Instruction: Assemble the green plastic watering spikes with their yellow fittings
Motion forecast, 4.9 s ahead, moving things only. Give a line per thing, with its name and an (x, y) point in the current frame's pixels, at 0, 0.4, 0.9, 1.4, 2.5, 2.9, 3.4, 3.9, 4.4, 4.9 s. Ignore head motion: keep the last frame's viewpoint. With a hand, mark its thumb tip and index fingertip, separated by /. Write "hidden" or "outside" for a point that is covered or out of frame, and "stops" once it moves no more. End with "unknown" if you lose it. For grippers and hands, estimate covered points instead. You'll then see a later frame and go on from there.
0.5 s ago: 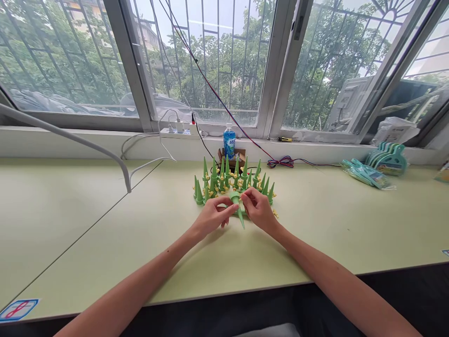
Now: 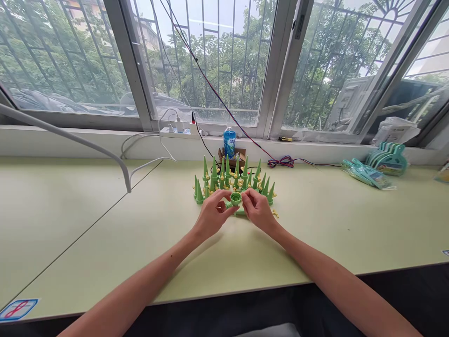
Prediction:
left hand: (239, 207)/(234, 199) (234, 195)/(235, 214) (235, 197)/(236, 212) (239, 207)/(237, 202) (234, 194)/(238, 217) (234, 196)/(238, 212) (240, 208)/(236, 202) (240, 205)/(231, 203) (232, 191)/(240, 215) (241, 207)/(236, 208)

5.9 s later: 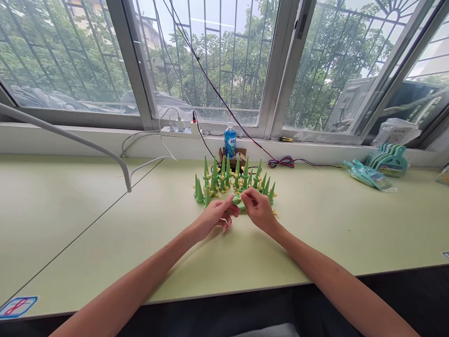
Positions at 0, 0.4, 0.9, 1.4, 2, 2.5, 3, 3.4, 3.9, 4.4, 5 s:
left hand: (235, 196)/(238, 213) (240, 205)/(235, 209) (241, 207)/(235, 201) (234, 194)/(239, 210) (231, 192)/(239, 210) (231, 194)/(238, 208) (234, 197)/(235, 207) (241, 209)/(237, 203) (241, 209)/(238, 200) (240, 205)/(236, 198) (235, 193)/(234, 209)

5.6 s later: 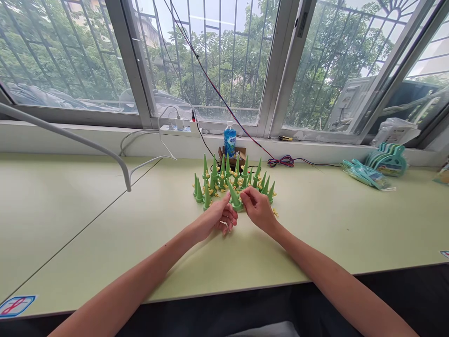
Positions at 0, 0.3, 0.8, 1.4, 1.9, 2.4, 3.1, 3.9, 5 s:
left hand: (231, 190)/(235, 218) (232, 192)/(235, 216) (233, 193)/(236, 212) (232, 194)/(235, 210) (232, 194)/(234, 209) (232, 195)/(234, 209) (236, 199)/(236, 208) (238, 207)/(233, 199) (230, 189)/(242, 215)

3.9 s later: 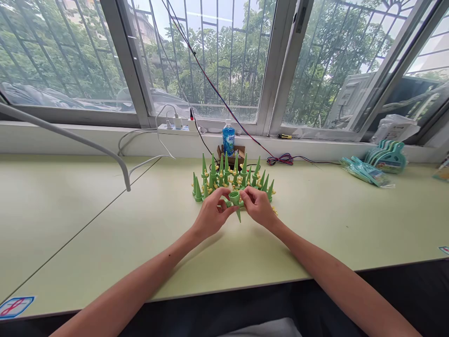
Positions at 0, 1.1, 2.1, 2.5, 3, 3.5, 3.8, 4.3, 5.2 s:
left hand: (237, 206)/(232, 197) (229, 188)/(241, 214) (241, 204)/(231, 210) (237, 197)/(231, 207) (230, 188)/(234, 204) (235, 192)/(235, 203) (234, 193)/(235, 203) (233, 193)/(232, 202) (239, 201)/(235, 197)

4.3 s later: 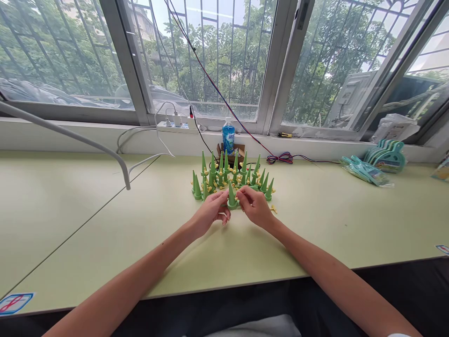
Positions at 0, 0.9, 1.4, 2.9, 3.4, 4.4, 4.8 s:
green plastic watering spike: (232, 198) (236, 204) (236, 207) (233, 201) stops
left hand: (232, 191)/(231, 201) (238, 200)/(234, 196) (241, 207)/(238, 197) (232, 190)/(238, 204) (234, 193)/(237, 197) (241, 203)/(234, 190) (240, 205)/(235, 190)

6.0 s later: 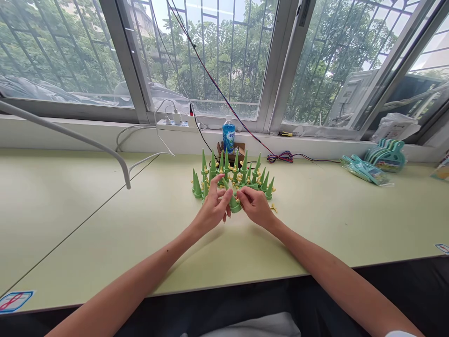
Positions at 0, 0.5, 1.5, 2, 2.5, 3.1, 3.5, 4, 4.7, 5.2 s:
green plastic watering spike: (234, 199) (232, 199) (234, 200) (236, 205) (236, 207) (238, 210) (237, 207) (237, 205) (234, 202) (235, 202)
left hand: (233, 190)/(227, 177) (237, 197)/(236, 194) (235, 189)/(239, 198) (242, 204)/(238, 197) (241, 209)/(237, 196) (238, 195)/(236, 195) (235, 190)/(234, 204) (239, 197)/(237, 202) (242, 205)/(238, 200) (242, 205)/(239, 197)

